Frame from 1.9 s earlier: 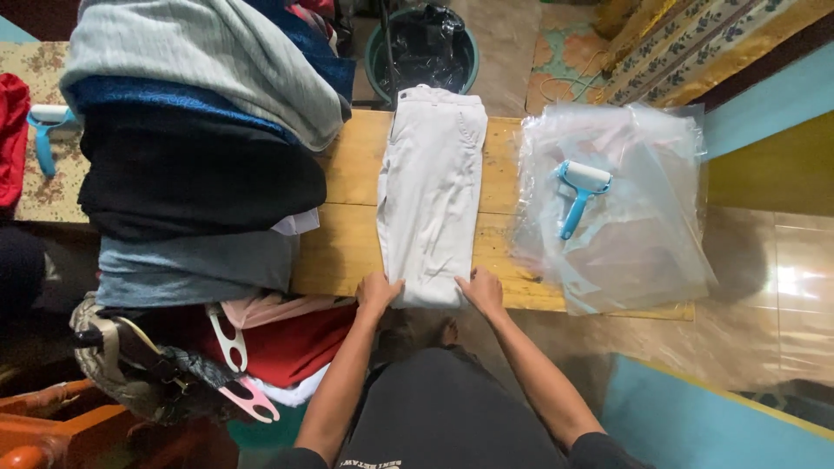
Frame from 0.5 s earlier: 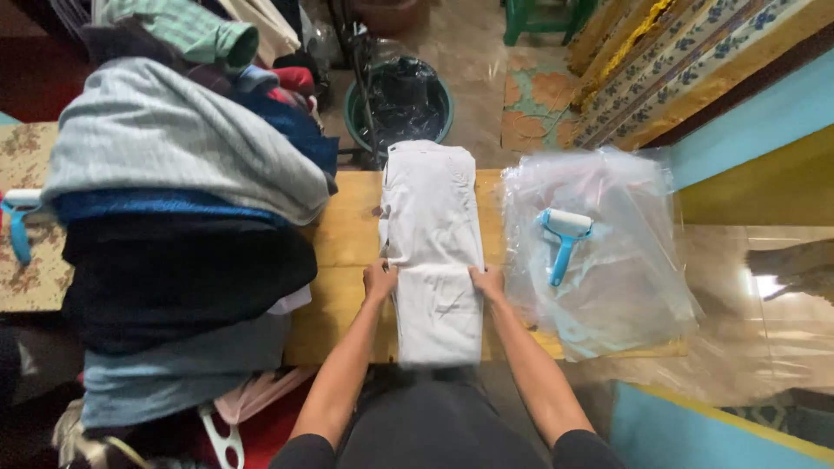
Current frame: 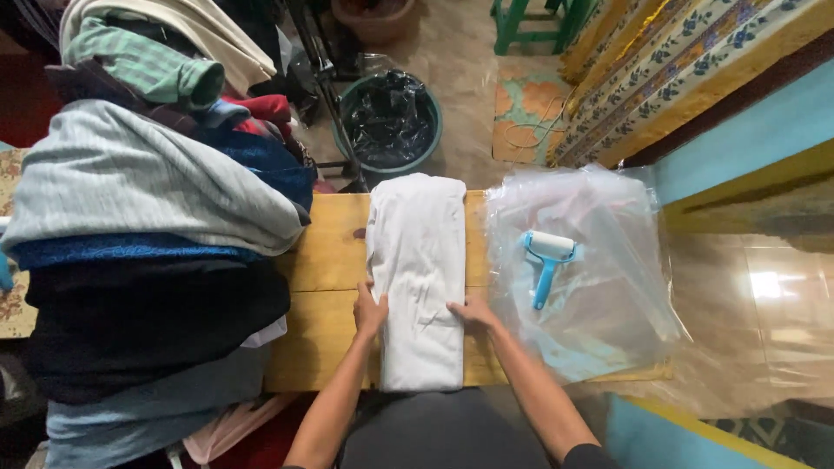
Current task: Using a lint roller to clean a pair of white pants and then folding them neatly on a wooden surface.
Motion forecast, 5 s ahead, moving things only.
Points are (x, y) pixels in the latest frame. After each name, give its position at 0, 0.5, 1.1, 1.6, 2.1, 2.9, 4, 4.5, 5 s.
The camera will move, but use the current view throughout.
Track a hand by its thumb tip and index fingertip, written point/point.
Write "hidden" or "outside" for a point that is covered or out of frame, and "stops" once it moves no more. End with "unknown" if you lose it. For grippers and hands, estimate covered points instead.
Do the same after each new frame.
white pants: (420, 276) (421, 281) (420, 280) (417, 282) (414, 283) (412, 286) (414, 301) (418, 291) (411, 292)
blue lint roller: (549, 261) (549, 261) (549, 261) (549, 261) (549, 261) (549, 261) (549, 261) (551, 264) (484, 265)
left hand: (384, 294)/(372, 283) (393, 276)/(386, 278) (386, 275)/(385, 276) (383, 281)/(379, 276) (393, 303)/(388, 299) (390, 328)/(384, 325) (399, 361)/(395, 345) (416, 360)/(409, 347) (416, 325)/(410, 342)
right hand: (447, 303)/(454, 305) (447, 287)/(459, 298) (442, 284)/(451, 284) (437, 278)/(446, 283) (438, 324)/(449, 328) (429, 332)/(441, 330) (437, 372)/(460, 376) (536, 276)/(567, 268) (473, 293)/(478, 288)

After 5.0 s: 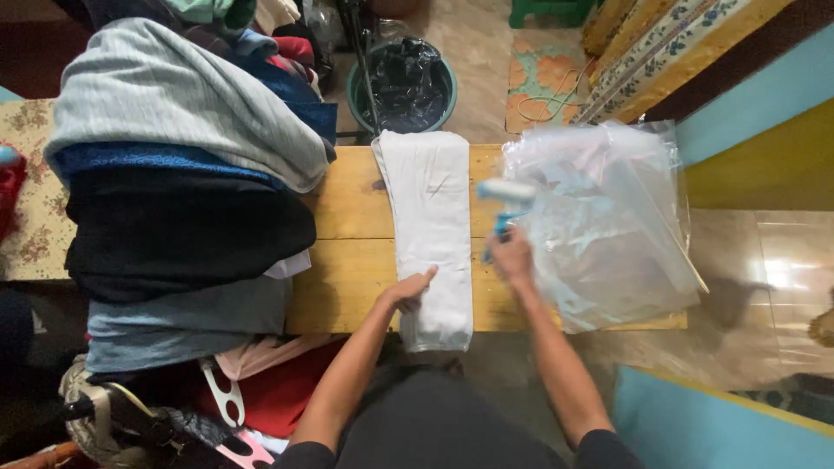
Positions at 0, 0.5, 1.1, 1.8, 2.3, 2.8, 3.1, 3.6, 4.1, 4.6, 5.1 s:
blue lint roller: (504, 208) (417, 276) (412, 311) (398, 294) (422, 243) (423, 249) (426, 217) (426, 248) (419, 255) (428, 265) (421, 251)
left hand: (435, 268)/(428, 289) (425, 285)/(416, 284) (413, 313)/(403, 319) (399, 290)/(381, 297) (424, 251)/(413, 257) (420, 265)/(416, 269) (431, 229)/(422, 236) (429, 262)/(422, 268) (417, 271)/(405, 277) (431, 283)/(420, 285) (420, 265)/(409, 264)
right hand: (492, 236)/(497, 233) (442, 301)/(441, 297) (455, 327)/(460, 312) (458, 330)/(457, 288) (449, 285)/(456, 282) (454, 303)/(457, 302) (450, 306)/(454, 305) (455, 198)/(457, 197) (443, 237)/(444, 239) (451, 277)/(452, 277) (452, 261)/(460, 265)

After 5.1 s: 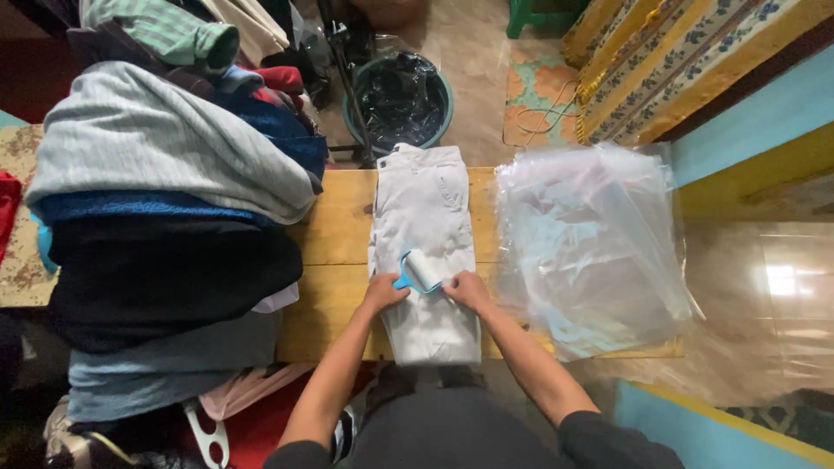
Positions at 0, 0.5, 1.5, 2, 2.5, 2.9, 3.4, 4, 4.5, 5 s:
white pants: (424, 250) (427, 264) (423, 279) (423, 279) (427, 286) (424, 286) (417, 288) (420, 292) (407, 296) (401, 369)
blue lint roller: (412, 276) (408, 269) (391, 229) (333, 253) (327, 259) stops
left hand: (411, 290)/(401, 289) (407, 285)/(399, 287) (387, 226)/(375, 237) (346, 261)/(334, 265) (401, 262)/(389, 247) (439, 259)/(417, 238) (449, 249)/(424, 233) (422, 255)/(424, 249) (382, 254)/(388, 246) (361, 324)/(366, 301)
right hand: (443, 287)/(452, 290) (442, 272)/(451, 278) (433, 240)/(442, 208) (433, 240)/(441, 210) (444, 247)/(464, 241) (434, 246)/(449, 247) (420, 247)/(430, 232) (457, 240)/(462, 210) (455, 299)/(448, 272) (439, 410)/(428, 352)

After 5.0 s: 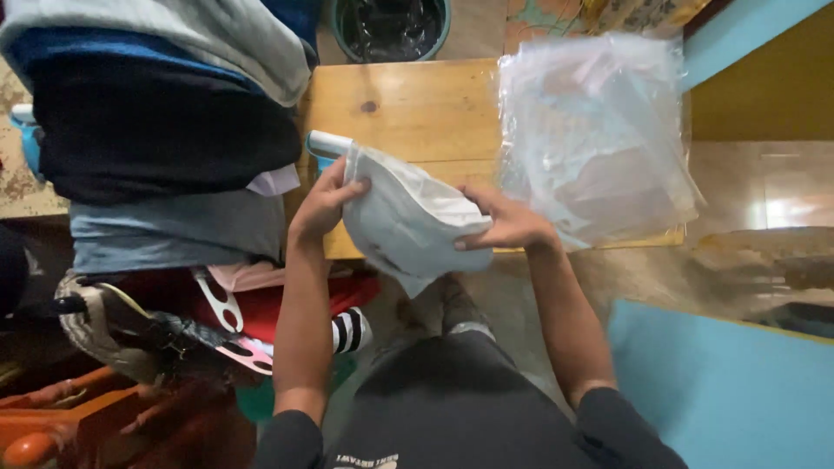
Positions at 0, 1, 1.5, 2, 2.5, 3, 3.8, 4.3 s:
white pants: (410, 221) (435, 206) (423, 252) (415, 296) (430, 221) (439, 101) (443, 73) (428, 71)
left hand: (369, 183)/(372, 160) (400, 175)/(412, 149) (374, 172)/(383, 151) (375, 235)/(390, 222) (369, 176)/(379, 162) (383, 80)/(377, 62) (425, 134)/(410, 109) (356, 163)/(331, 135)
right hand: (451, 248)/(438, 199) (453, 246)/(433, 203) (468, 224)/(469, 164) (462, 297)/(443, 268) (480, 213)/(475, 198) (466, 90)/(475, 68) (437, 140)/(455, 111) (438, 127)/(459, 86)

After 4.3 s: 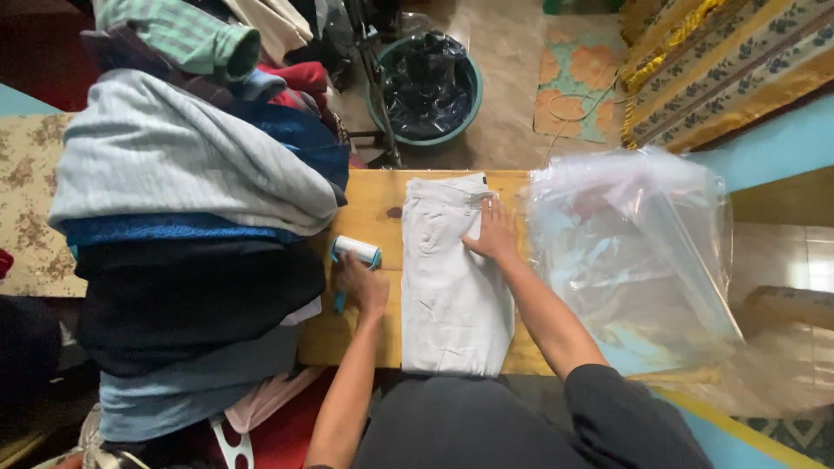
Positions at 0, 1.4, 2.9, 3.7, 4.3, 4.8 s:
white pants: (452, 276) (452, 276) (452, 276) (454, 243) (456, 252) (456, 252)
blue lint roller: (351, 262) (420, 244) (445, 283) (429, 230) (417, 268) (404, 324)
left hand: (377, 275)/(354, 249) (411, 271)/(402, 253) (443, 284)/(435, 284) (429, 249)/(424, 240) (409, 290)/(408, 284) (406, 330)/(388, 333)
right hand: (461, 241)/(484, 200) (449, 245)/(479, 207) (459, 328)/(479, 283) (456, 261)/(471, 232) (459, 315)/(480, 282) (465, 371)/(478, 313)

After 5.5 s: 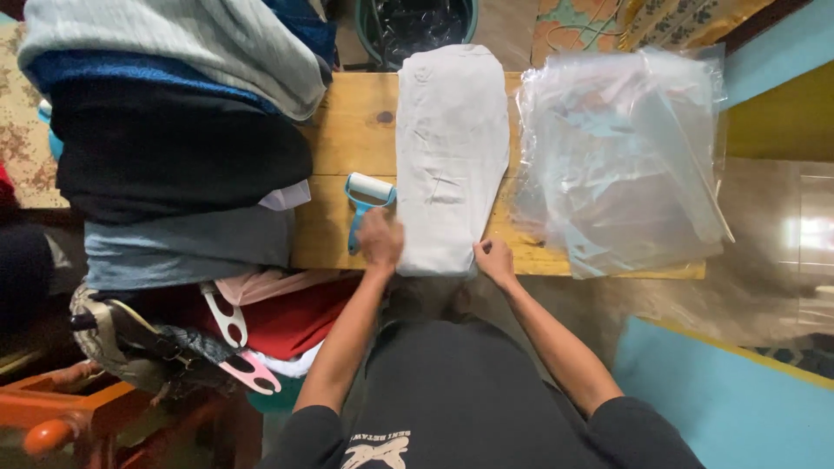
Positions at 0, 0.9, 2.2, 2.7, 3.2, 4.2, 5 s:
left hand: (398, 224)/(386, 210) (415, 249)/(406, 251) (403, 252)/(390, 257) (396, 249)/(393, 258) (407, 228)/(400, 232) (415, 187)/(410, 188) (373, 224)/(346, 201)
right hand: (474, 246)/(475, 248) (483, 244)/(482, 250) (462, 270)/(475, 276) (466, 249)/(481, 244) (466, 236)/(476, 236) (470, 194)/(479, 195) (470, 259)/(480, 259)

